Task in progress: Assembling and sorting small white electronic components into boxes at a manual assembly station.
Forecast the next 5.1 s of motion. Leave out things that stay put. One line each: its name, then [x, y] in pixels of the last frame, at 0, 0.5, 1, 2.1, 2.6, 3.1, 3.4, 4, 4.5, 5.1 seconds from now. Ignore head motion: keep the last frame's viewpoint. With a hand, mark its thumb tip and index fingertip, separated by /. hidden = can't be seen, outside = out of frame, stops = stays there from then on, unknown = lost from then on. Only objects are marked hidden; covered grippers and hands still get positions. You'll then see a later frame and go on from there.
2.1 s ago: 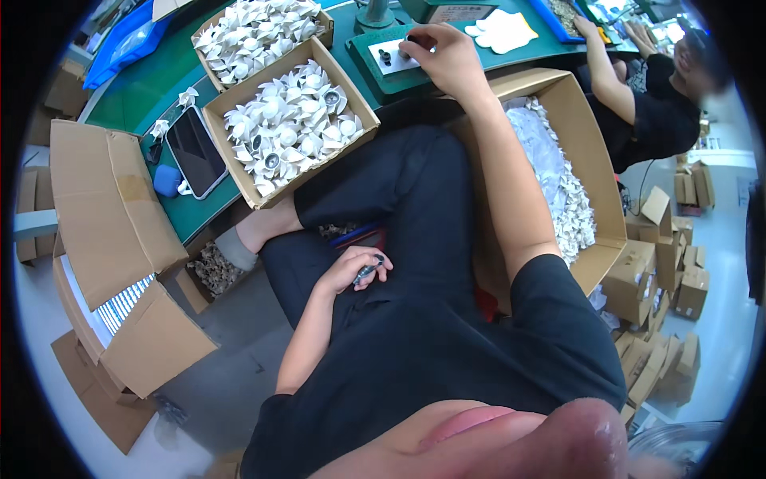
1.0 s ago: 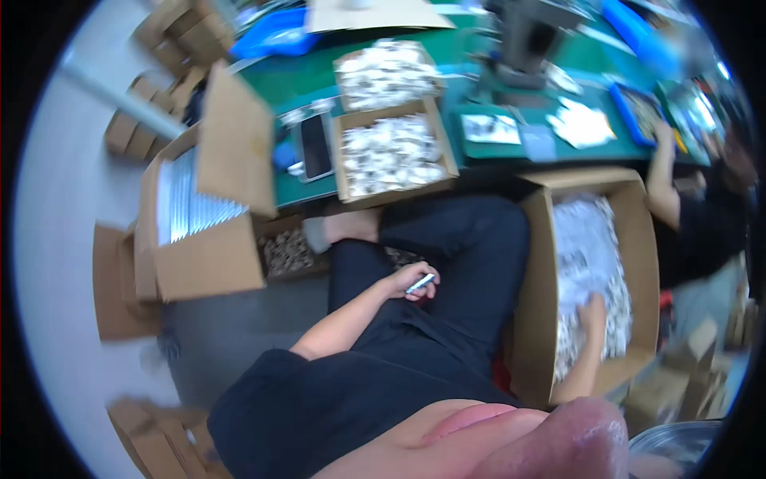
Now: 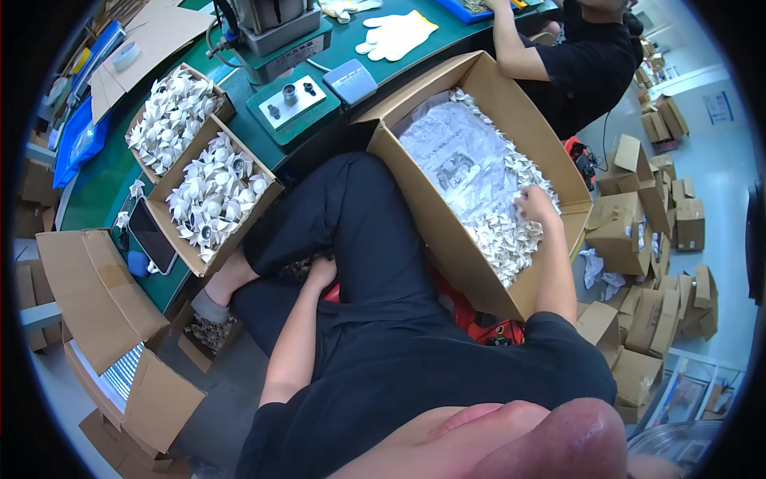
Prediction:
white plastic impeller: [521, 201] [383, 83] [314, 84] [290, 91] [292, 91] [293, 92] [295, 86] [291, 89] stops
right hand: [521, 196]/[521, 192] [376, 90]/[380, 76] [310, 92]/[308, 73] [292, 98]/[283, 85] [298, 99]/[282, 87] [297, 110]/[281, 87] [301, 116]/[287, 94] [316, 104]/[305, 79] outside [323, 77]/[325, 64]

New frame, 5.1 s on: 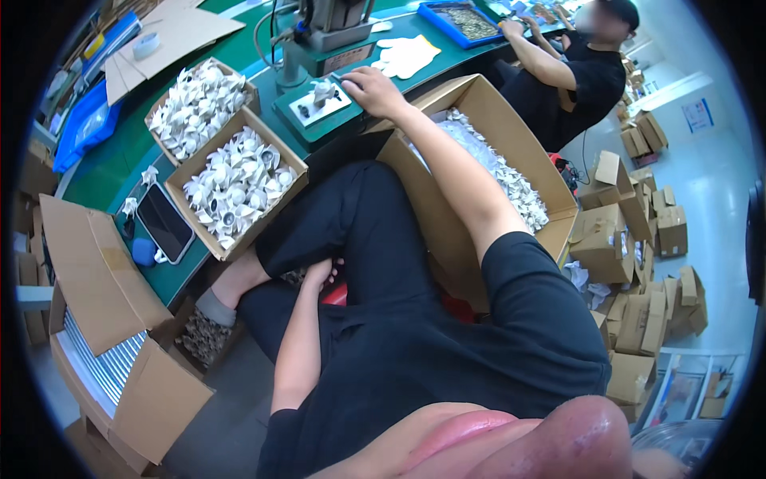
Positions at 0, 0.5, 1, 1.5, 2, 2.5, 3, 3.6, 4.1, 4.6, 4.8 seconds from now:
stack of small metal rings: hidden hidden hidden hidden [311, 277] [313, 283] [334, 281] hidden hidden hidden hidden
white plastic impeller: hidden hidden hidden hidden hidden hidden hidden hidden hidden [351, 85] [336, 91]
small metal ring: hidden hidden hidden hidden hidden [313, 261] [323, 97] [319, 95] [319, 95] [319, 95] hidden
left hand: [332, 253]/[340, 258] [336, 253]/[344, 260] [341, 254]/[348, 255] [340, 254]/[343, 264] [303, 259]/[325, 263] [308, 264]/[331, 273] [331, 267]/[340, 277] [337, 264]/[336, 276] stops
right hand: [344, 88]/[345, 77] [359, 65]/[364, 66] [359, 70]/[359, 65] [331, 97]/[330, 79] [277, 158]/[272, 124] [324, 258]/[315, 248] [330, 91]/[332, 81] [459, 99]/[458, 93] [519, 196]/[523, 187] [363, 79]/[355, 71] [330, 79]/[325, 80]

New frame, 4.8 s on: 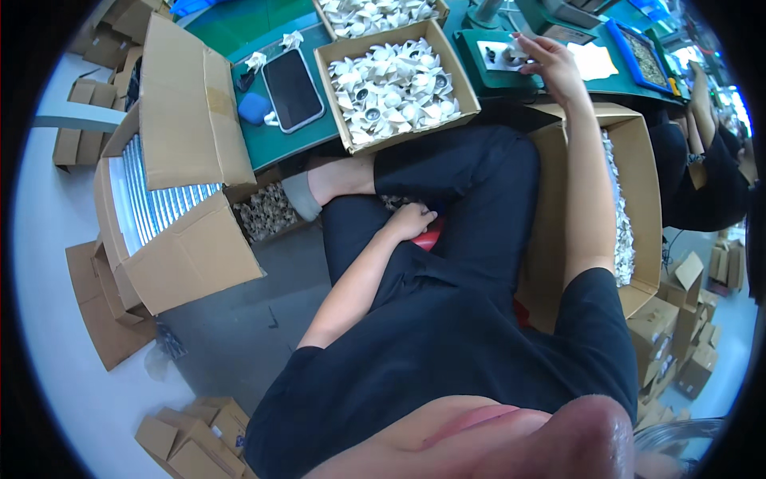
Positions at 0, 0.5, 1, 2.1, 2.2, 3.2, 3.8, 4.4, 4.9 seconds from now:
stack of small metal rings: hidden hidden hidden [410, 217] [405, 218] [414, 220] [418, 222] [423, 221] [427, 220]
left hand: [435, 214]/[426, 224] [436, 217]/[427, 224] [434, 214]/[426, 221] [418, 196]/[432, 213] [417, 198]/[431, 215] [422, 203]/[424, 215] [428, 208]/[431, 217] [427, 212]/[431, 221] [431, 207]/[435, 217]
right hand: [522, 39]/[513, 37] [509, 38]/[508, 45] [530, 28]/[532, 26] [468, 160]/[469, 142] [460, 173]/[460, 155] [504, 44]/[513, 38] [512, 50]/[521, 50] [591, 234]/[595, 230] [589, 86]/[585, 70]

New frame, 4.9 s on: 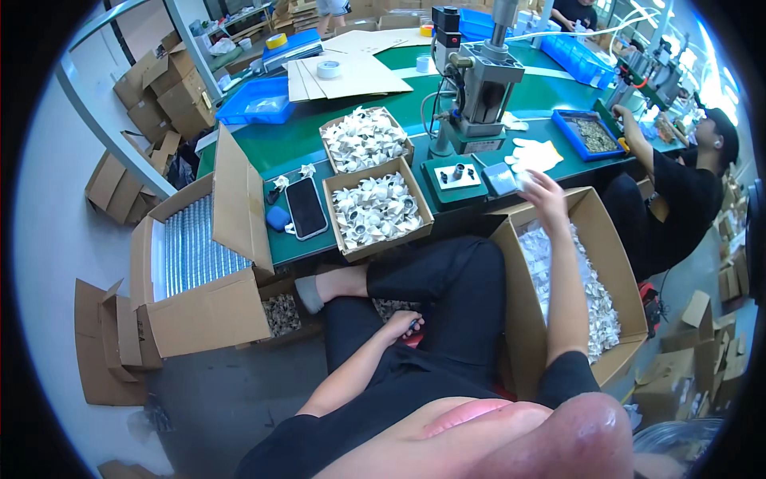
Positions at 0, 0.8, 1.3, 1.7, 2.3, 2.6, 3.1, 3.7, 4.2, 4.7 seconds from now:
stack of small metal rings: [413, 326] hidden hidden hidden [415, 324] [419, 317] [420, 308] [411, 302] hidden hidden
white plastic impeller: [523, 181] [456, 170] [471, 170] [474, 166] [467, 169] [469, 170] [419, 186] hidden hidden hidden
small metal ring: hidden hidden hidden hidden hidden hidden hidden [417, 271] [464, 169] [464, 168]
left hand: [416, 314]/[420, 323] [417, 314]/[420, 323] [420, 314]/[423, 324] [419, 315]/[423, 324] [417, 311]/[421, 314] [421, 307]/[427, 311] [419, 304]/[426, 308] [407, 302]/[424, 304] [419, 325]/[426, 330] [424, 324]/[429, 329]
right hand: [528, 182]/[526, 171] [459, 163]/[455, 160] [469, 161]/[465, 160] [486, 145]/[482, 146] [463, 172]/[463, 160] [466, 174]/[470, 158] [428, 193]/[430, 174] [427, 272]/[422, 259] [460, 171]/[466, 167] [468, 175]/[477, 175]

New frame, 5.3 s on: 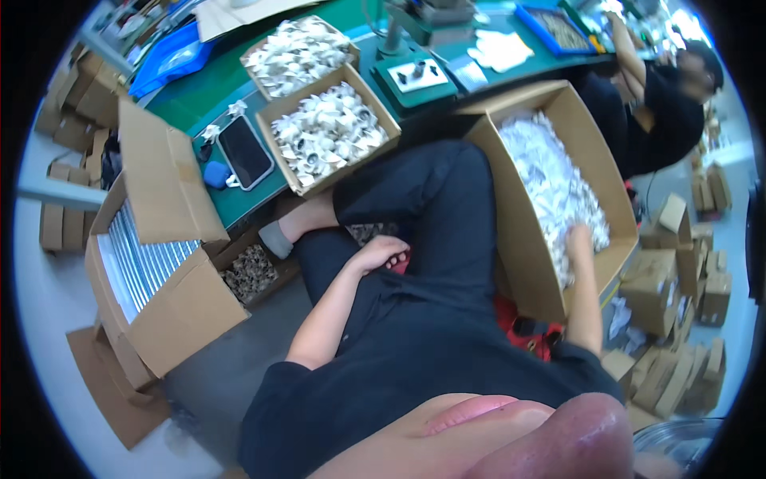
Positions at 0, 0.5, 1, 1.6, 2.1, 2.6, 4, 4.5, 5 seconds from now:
white plastic impeller: hidden hidden hidden [561, 178] [435, 62] [421, 72] [423, 67] [423, 68] hidden
left hand: [402, 246]/[408, 251] [393, 243]/[399, 246] [395, 240]/[402, 244] [396, 240]/[401, 244] [392, 235]/[398, 239] [400, 235]/[403, 242] [395, 237]/[399, 240] [392, 233]/[397, 237] [391, 231]/[397, 232]
right hand: [566, 236]/[570, 232] [572, 242]/[574, 241] [561, 228]/[565, 226] [563, 176]/[565, 168] [422, 61]/[428, 52] [423, 72]/[420, 57] [414, 72]/[419, 58] [420, 71]/[430, 58] [369, 96]/[369, 78]

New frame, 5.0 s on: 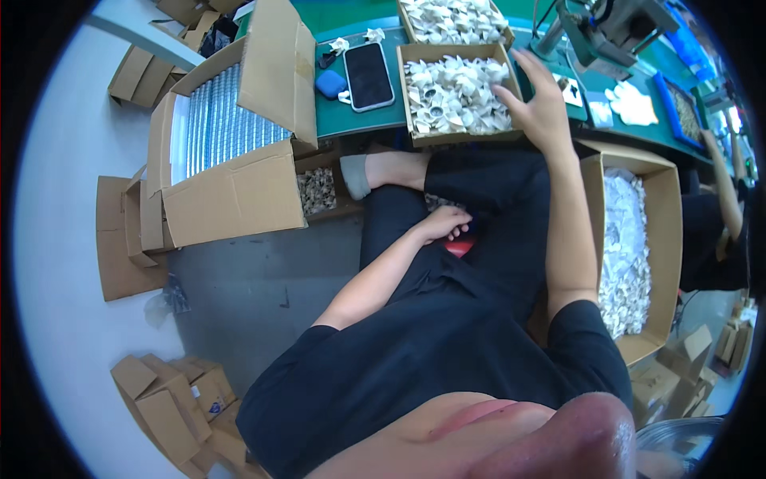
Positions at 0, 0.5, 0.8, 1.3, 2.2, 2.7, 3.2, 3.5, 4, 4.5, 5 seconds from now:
white plastic impeller: hidden hidden hidden hidden hidden [641, 271] [580, 84] [568, 82] [565, 85] [573, 88] [566, 84]
small metal ring: hidden [464, 206] [527, 134] [542, 111] [562, 80] [562, 80] [562, 80] hidden hidden hidden hidden
left hand: [468, 216]/[471, 219] [459, 200]/[475, 189] [456, 200]/[474, 187] [459, 213]/[467, 213] [461, 214]/[466, 219] [459, 209]/[463, 216] [460, 210]/[465, 216] [455, 208]/[461, 214] [466, 211]/[470, 218] [459, 207]/[463, 214] [460, 208]/[461, 215]
right hand: [515, 82]/[522, 66] [470, 208]/[467, 196] [527, 144]/[529, 133] [563, 73]/[562, 74] [628, 281]/[634, 279] [644, 263]/[647, 261] [580, 85]/[590, 80] [567, 84]/[575, 75] [570, 89]/[567, 79] [594, 69]/[593, 63] [560, 85]/[565, 71]

